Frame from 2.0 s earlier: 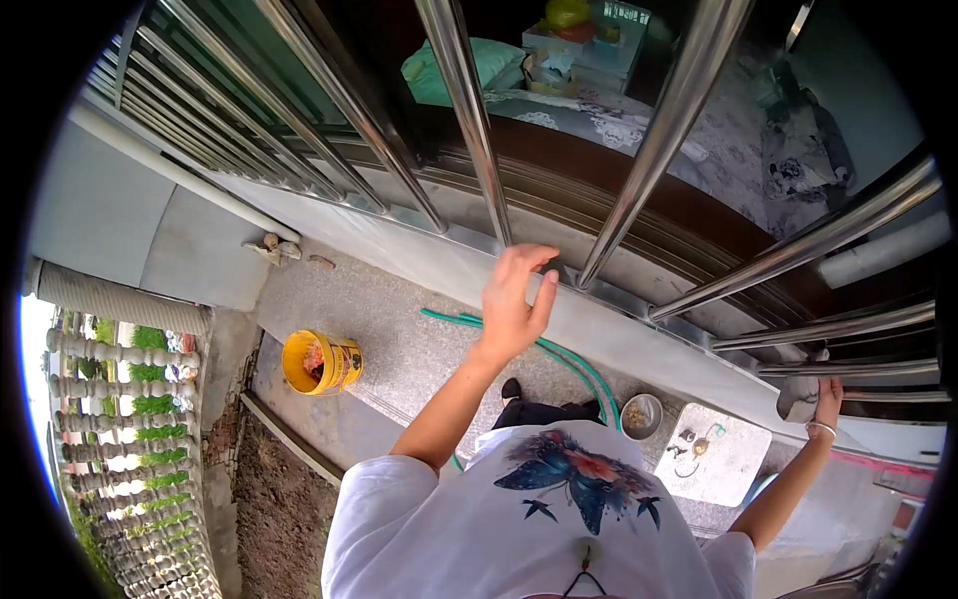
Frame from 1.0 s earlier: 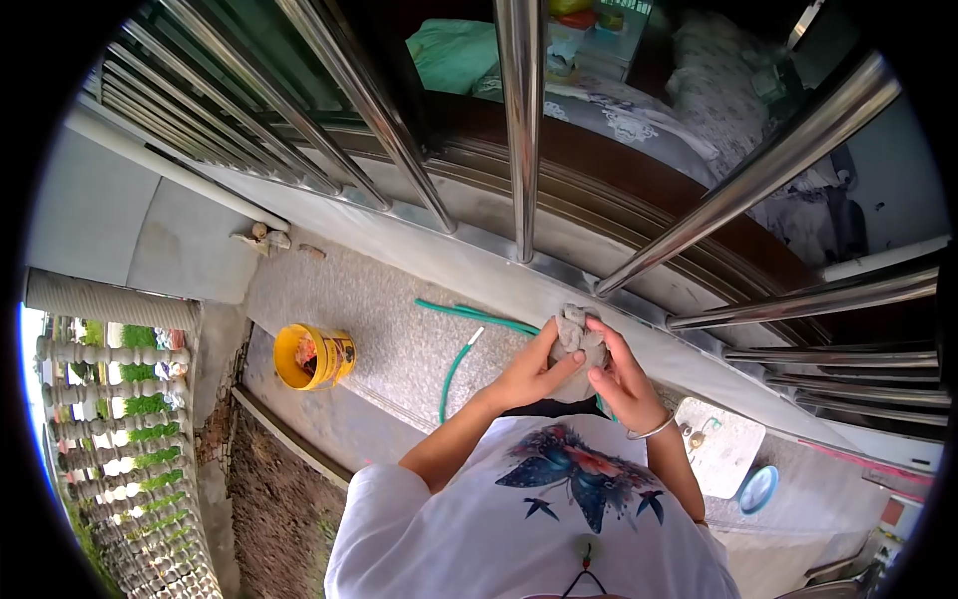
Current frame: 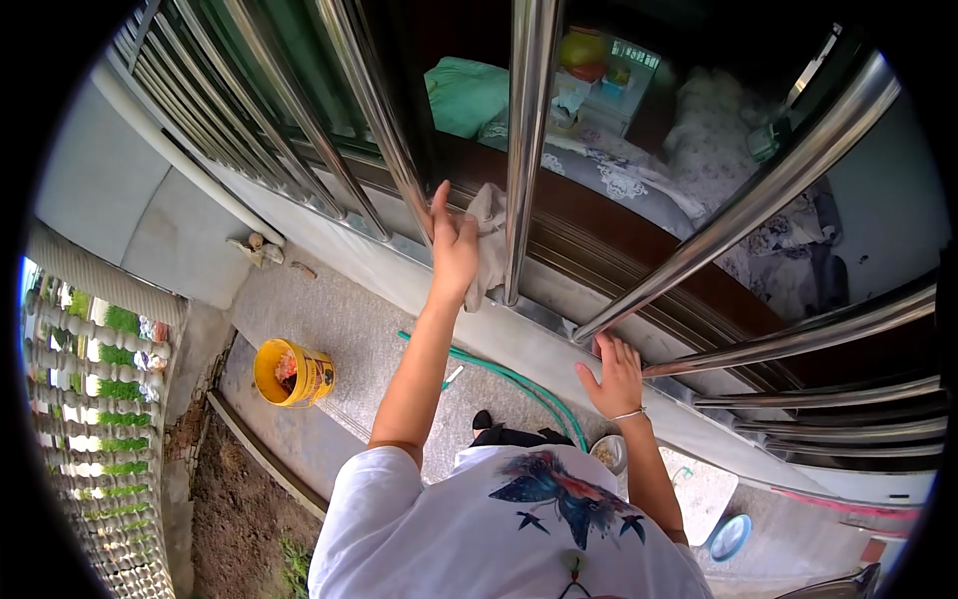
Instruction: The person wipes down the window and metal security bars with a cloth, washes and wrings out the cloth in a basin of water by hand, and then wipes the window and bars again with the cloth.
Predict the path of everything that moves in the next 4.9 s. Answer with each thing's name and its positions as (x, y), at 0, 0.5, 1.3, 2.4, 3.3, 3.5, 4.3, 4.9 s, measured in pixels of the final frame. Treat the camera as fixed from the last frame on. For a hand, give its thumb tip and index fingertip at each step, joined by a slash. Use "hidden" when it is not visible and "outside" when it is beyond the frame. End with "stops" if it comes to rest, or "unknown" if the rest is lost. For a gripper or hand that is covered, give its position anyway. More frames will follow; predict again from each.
grey cloth: (486, 240) (491, 149) (414, 251) (372, 431) (440, 338) (471, 309) (487, 191) (539, 232)
green glass sliding window with brown frame: (307, 75) (307, 75) (307, 75) (313, 58) (385, 69) (385, 69) (396, 49) (612, 89)
left hand: (470, 219)/(447, 184) (477, 120)/(445, 108) (421, 255)/(395, 232) (364, 412)/(367, 405) (442, 329)/(441, 291) (473, 287)/(477, 241) (482, 161)/(479, 135) (554, 205)/(575, 196)
right hand: (581, 366)/(597, 333) (579, 368)/(599, 336) (568, 366)/(586, 341) (437, 12)/(422, 28) (560, 383)/(549, 374) (760, 409)/(736, 402) (798, 352)/(738, 320) (789, 366)/(769, 348)

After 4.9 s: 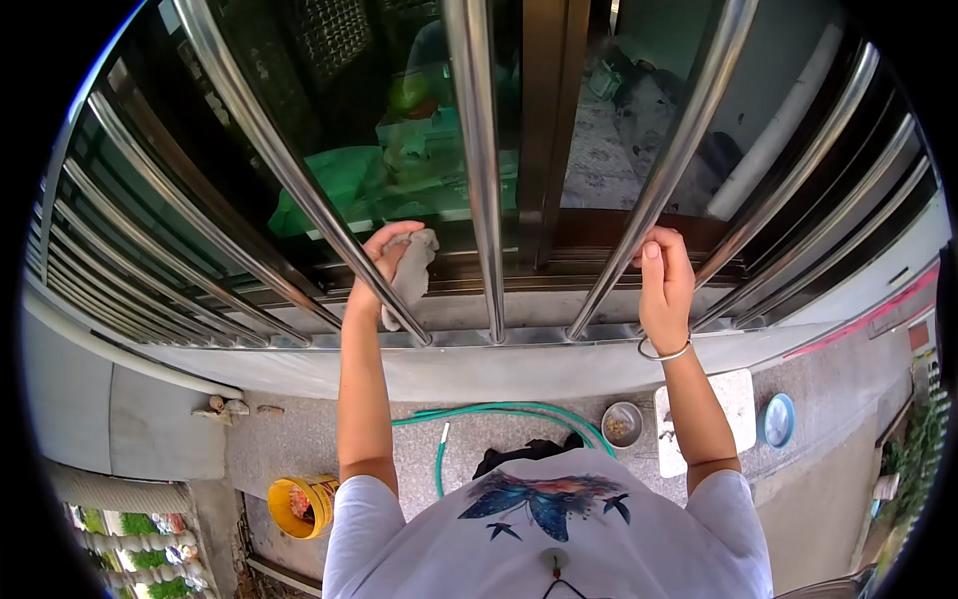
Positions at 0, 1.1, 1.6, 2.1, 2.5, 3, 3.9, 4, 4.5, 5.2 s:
grey cloth: (409, 273) (383, 272) hidden hidden hidden hidden hidden hidden (412, 367) (761, 247)
green glass sliding window with brown frame: (404, 127) (540, 125) (612, 139) (667, 157) (667, 157) (660, 168) (724, 173) stops
left hand: (408, 245)/(421, 229) (389, 281)/(384, 275) (389, 281)/(384, 276) (383, 282)/(381, 274) (385, 282)/(380, 275) (386, 282)/(381, 274) (387, 281)/(361, 276) (382, 281)/(355, 279) (400, 312)/(397, 334) (760, 255)/(743, 191)
right hand: (667, 246)/(643, 244) (635, 207)/(680, 182) (700, 262)/(710, 260) (729, 230)/(707, 228) (727, 226)/(706, 226) (759, 233)/(743, 232) (768, 227)/(773, 221) (767, 222)/(773, 215) (729, 288)/(720, 282) (712, 309)/(712, 295)

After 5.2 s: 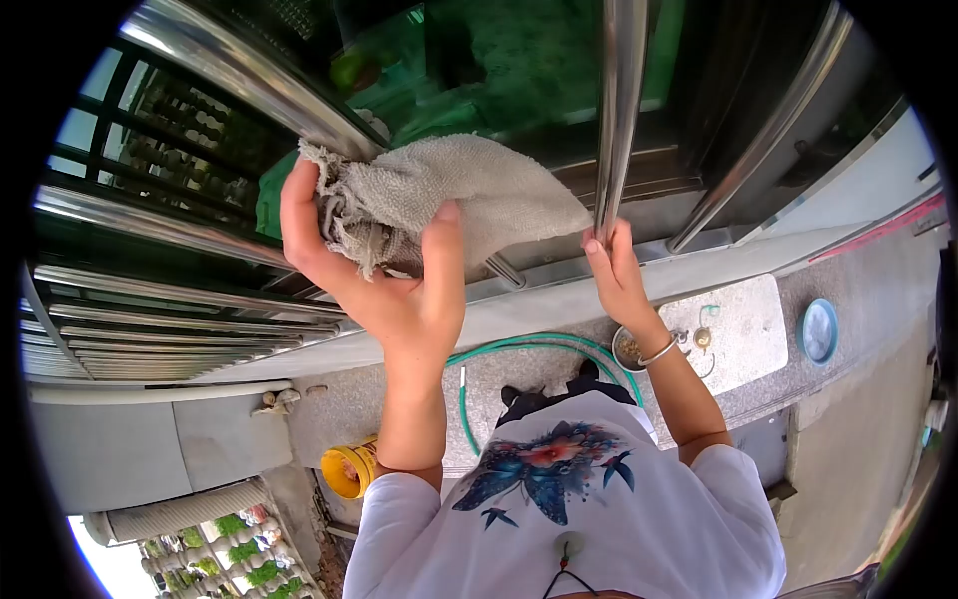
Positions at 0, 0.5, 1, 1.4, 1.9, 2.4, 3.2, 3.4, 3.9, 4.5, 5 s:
grey cloth: (442, 198) (521, 367) (620, 412) (732, 454) (824, 539) (882, 407) (822, 337) (816, 348) (830, 335) (812, 336) (832, 335)
left hand: (447, 212)/(312, 169) (498, 345)/(496, 343) (603, 406)/(608, 390) (736, 443)/(739, 431) (822, 442)/(825, 431) (878, 402)/(889, 397) (815, 338)/(817, 328) (806, 343)/(806, 333) (837, 341)/(835, 341) (810, 337)/(808, 335) (838, 337)/(837, 337)
right hand: (587, 246)/(592, 223) (572, 362)/(578, 319) (636, 431)/(621, 413) (749, 470)/(740, 451) (835, 521)/(828, 519) (883, 420)/(882, 424) (828, 356)/(827, 349) (817, 346)/(818, 342) (829, 338)/(827, 337) (820, 335)/(814, 338) (830, 336)/(827, 335)

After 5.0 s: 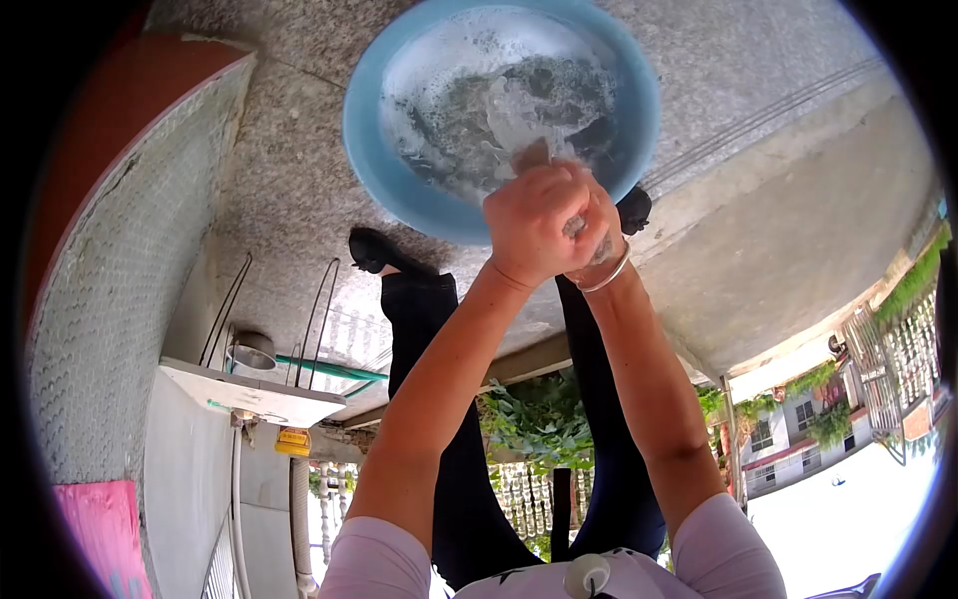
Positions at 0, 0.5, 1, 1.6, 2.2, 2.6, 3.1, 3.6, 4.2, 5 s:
grey cloth: (551, 187) (500, 133) (543, 191) (512, 140) (552, 221) (533, 175) (526, 237) (533, 410) outside outside
left hand: (593, 204)/(570, 220) (476, 153)/(460, 124) (606, 257)/(586, 264) (474, 156)/(456, 130) (602, 273)/(583, 280) (496, 125)/(478, 133) (501, 265)/(511, 233) (482, 435)/(495, 374) outside outside
right hand: (538, 189)/(535, 172) (521, 173)/(557, 129) (554, 155)/(531, 143) (552, 173)/(566, 146) (563, 164)/(537, 170) (570, 165)/(562, 159) (535, 228)/(533, 188) (574, 445)/(598, 374) outside outside

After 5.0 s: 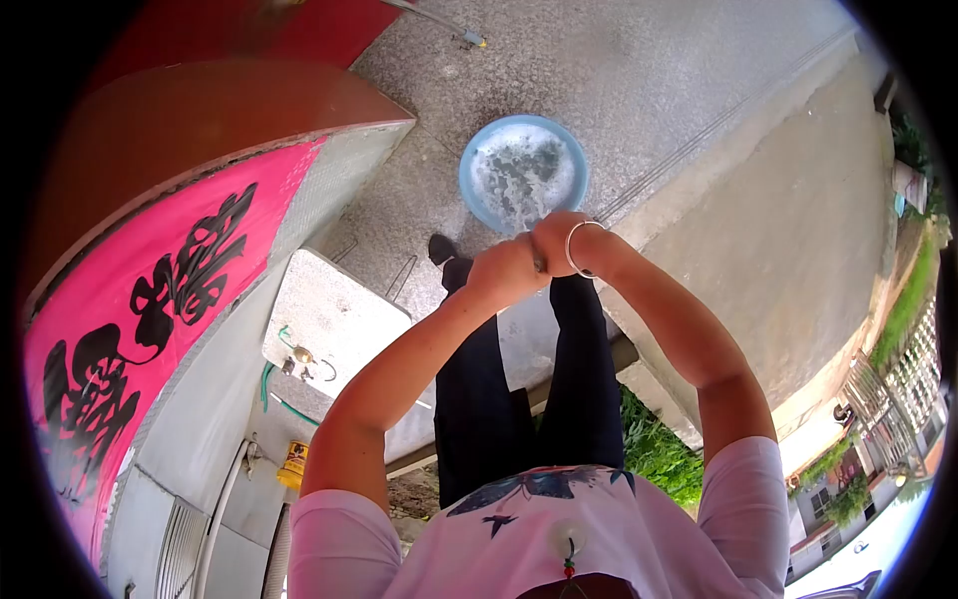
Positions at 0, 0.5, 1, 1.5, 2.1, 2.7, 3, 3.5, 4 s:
grey cloth: (537, 255) (524, 468) outside hidden (638, 442) (381, 535) (413, 531) (403, 589) (333, 570)
left hand: (551, 275)/(530, 258) (476, 431)/(517, 397) unknown
right hand: (550, 268)/(554, 260) (562, 478)/(559, 466) unknown

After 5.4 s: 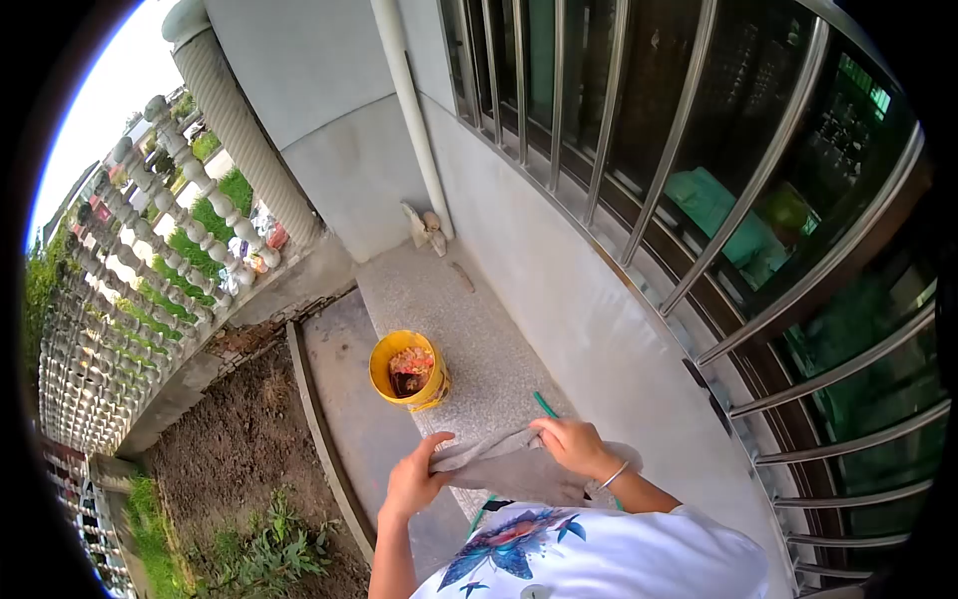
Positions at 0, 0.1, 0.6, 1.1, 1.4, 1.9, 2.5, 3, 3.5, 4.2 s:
grey cloth: (516, 464) (492, 405) (452, 253) outside (471, 22) (474, 144) (483, 138) (458, 136) (495, 109) (499, 97)
left hand: (458, 473)/(450, 445) (439, 440)/(434, 429) (429, 243)/(457, 239) outside (474, 15)/(454, 18) (470, 136)/(466, 119) (484, 150)/(489, 142) (452, 127)/(461, 125) (503, 114)/(490, 111) (495, 101)/(496, 88)
right hand: (543, 433)/(536, 425) (537, 379)/(532, 369) (507, 225)/(502, 211) (569, 144)/(564, 132) (576, 159)/(566, 147) (571, 161)/(562, 153) (578, 175)/(570, 167) (598, 141)/(610, 130) (611, 134)/(618, 139) (606, 138)/(613, 143)

